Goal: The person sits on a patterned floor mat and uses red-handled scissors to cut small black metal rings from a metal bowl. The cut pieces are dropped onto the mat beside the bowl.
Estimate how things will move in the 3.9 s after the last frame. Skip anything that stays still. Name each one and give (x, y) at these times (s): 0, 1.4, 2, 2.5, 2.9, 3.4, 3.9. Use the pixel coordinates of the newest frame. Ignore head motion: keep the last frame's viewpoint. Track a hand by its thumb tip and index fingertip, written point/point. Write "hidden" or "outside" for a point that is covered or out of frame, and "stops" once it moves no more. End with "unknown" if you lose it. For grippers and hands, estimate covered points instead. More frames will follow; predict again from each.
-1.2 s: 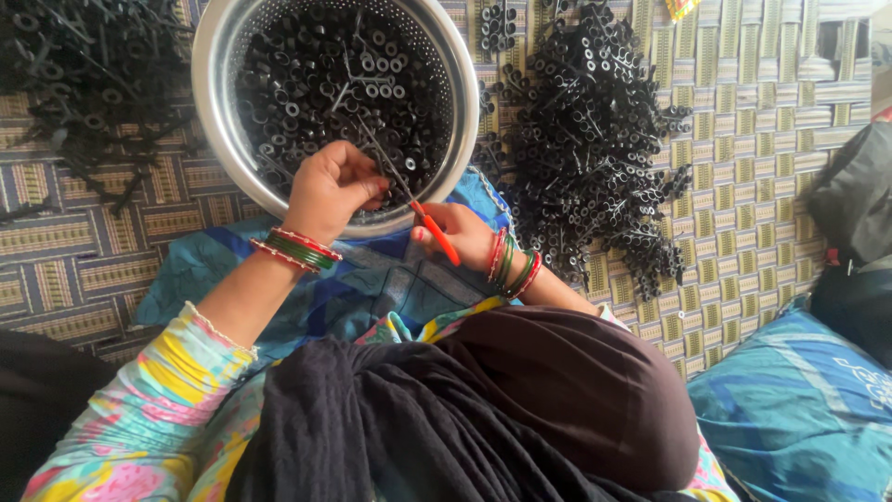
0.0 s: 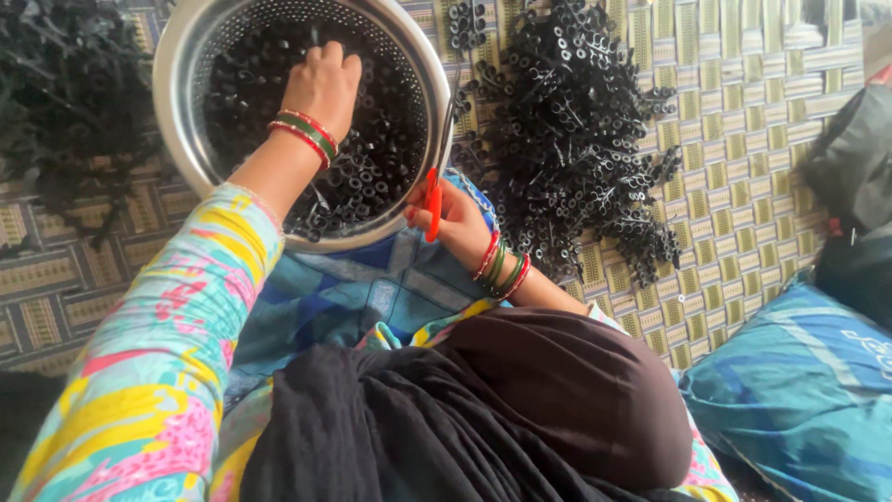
red-handled scissors: (436, 174) (402, 203) (404, 197) (409, 194) (400, 210) stops
sprig of black rings: hidden (346, 150) (350, 173) (347, 184) (352, 164) (353, 168) (365, 179)
left hand: (357, 65)/(357, 49) (366, 176)/(358, 157) (370, 200)/(369, 180) (358, 191)/(358, 175) (351, 177)/(343, 168) (360, 185)/(352, 174) (369, 201)/(364, 184)
right hand: (410, 214)/(411, 201) (397, 239)/(418, 218) (398, 235)/(416, 213) (404, 219)/(421, 235) (403, 245)/(412, 233) (398, 246)/(418, 236) (402, 237)/(413, 242)

